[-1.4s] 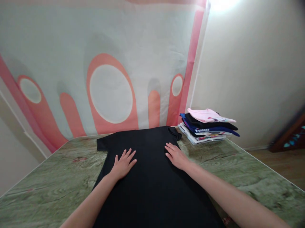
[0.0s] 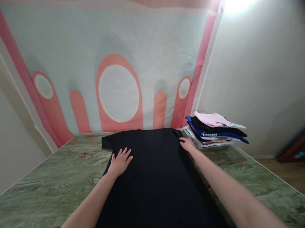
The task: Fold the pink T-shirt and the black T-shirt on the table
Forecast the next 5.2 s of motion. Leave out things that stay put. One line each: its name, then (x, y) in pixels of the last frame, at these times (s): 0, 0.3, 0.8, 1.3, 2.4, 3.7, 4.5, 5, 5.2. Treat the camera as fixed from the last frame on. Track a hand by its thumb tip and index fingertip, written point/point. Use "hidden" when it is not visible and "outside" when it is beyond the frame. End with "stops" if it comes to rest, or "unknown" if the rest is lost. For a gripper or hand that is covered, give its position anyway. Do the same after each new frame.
black T-shirt: (153, 170) (153, 171) (154, 172) (153, 172) (148, 175) (144, 167) stops
right hand: (181, 142)/(181, 139) (181, 143)/(182, 140) (183, 143)/(183, 141) (178, 136)/(176, 130) (205, 200)/(207, 201) (171, 149)/(168, 149) (171, 148)/(167, 148) (165, 164)/(158, 167) (167, 165)/(163, 167)

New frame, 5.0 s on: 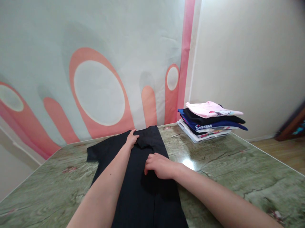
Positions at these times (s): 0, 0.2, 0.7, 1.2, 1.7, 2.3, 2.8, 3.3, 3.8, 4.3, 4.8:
black T-shirt: (136, 173) (136, 172) (135, 171) (134, 173) (134, 173) (134, 173) (132, 175) (128, 170) stops
right hand: (156, 170)/(148, 175) (159, 170)/(153, 173) (157, 168)/(154, 172) (155, 166)/(147, 170) (161, 152)/(158, 151) (156, 173)/(152, 180) (157, 156)/(152, 153) (155, 134)/(154, 134) (152, 130)/(151, 130) (155, 129)/(152, 127) (153, 131)/(150, 129)

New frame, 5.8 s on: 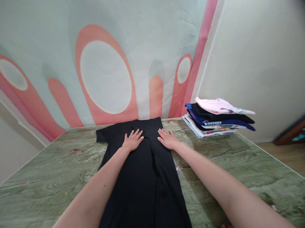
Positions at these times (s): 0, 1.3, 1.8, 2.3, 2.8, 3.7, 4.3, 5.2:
left hand: (143, 138)/(143, 132) (160, 193)/(176, 180) outside outside outside (172, 148)/(173, 144) (100, 167)/(120, 162) (141, 185)/(141, 175)
right hand: (159, 138)/(158, 131) (167, 143)/(164, 139) (167, 143)/(164, 139) (167, 143)/(164, 139) (167, 143)/(164, 139) (168, 143)/(164, 139) (168, 143)/(164, 141) (166, 146)/(162, 143)

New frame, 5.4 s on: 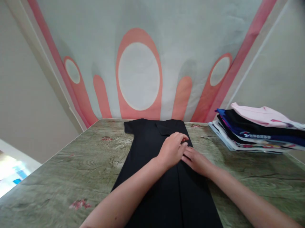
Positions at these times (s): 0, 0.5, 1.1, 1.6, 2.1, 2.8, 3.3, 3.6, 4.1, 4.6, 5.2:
black T-shirt: (161, 161) (161, 161) (158, 152) (159, 152) (157, 153) (158, 152) (159, 153) (159, 152) (159, 150) (162, 153) (164, 160)
left hand: (187, 145)/(189, 142) (164, 133)/(161, 127) (162, 124)/(160, 121) (163, 118)/(162, 112) (163, 121)/(161, 121) (168, 122)/(158, 116) (169, 122)/(162, 115) unknown
right hand: (183, 158)/(178, 151) (178, 164)/(170, 162) (180, 167)/(175, 169) (180, 167)/(177, 170) (181, 168)/(177, 170) (182, 168)/(177, 169) (181, 167)/(177, 169) (181, 168)/(177, 169) (181, 168)/(177, 168) (183, 175)/(180, 176) (188, 163)/(180, 163)

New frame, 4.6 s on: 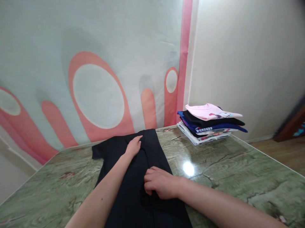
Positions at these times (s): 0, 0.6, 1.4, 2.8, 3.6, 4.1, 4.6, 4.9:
black T-shirt: (135, 173) (134, 182) stops
left hand: (140, 142)/(142, 136) (149, 155)/(153, 149) (156, 212)/(159, 213) (147, 151)/(146, 149) (150, 162)/(152, 158) (162, 190)/(165, 179) (174, 202)/(172, 178) outside/(187, 196)
right hand: (153, 191)/(151, 194) (154, 177)/(147, 181) (162, 178)/(154, 181) (168, 160)/(161, 162) (166, 162)/(161, 164) (165, 160)/(161, 162) (146, 147)/(147, 141) (150, 143)/(151, 137)

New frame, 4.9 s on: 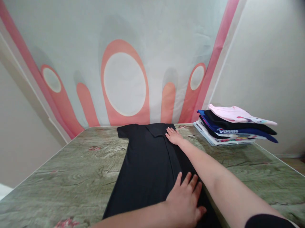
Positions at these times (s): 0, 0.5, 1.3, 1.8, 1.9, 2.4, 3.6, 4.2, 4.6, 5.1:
left hand: (210, 214)/(205, 185) (157, 155)/(159, 149) unknown
right hand: (166, 134)/(167, 130) (178, 170)/(171, 159) (196, 227)/outside outside outside (202, 223)/outside outside outside outside (194, 175)/(189, 176)

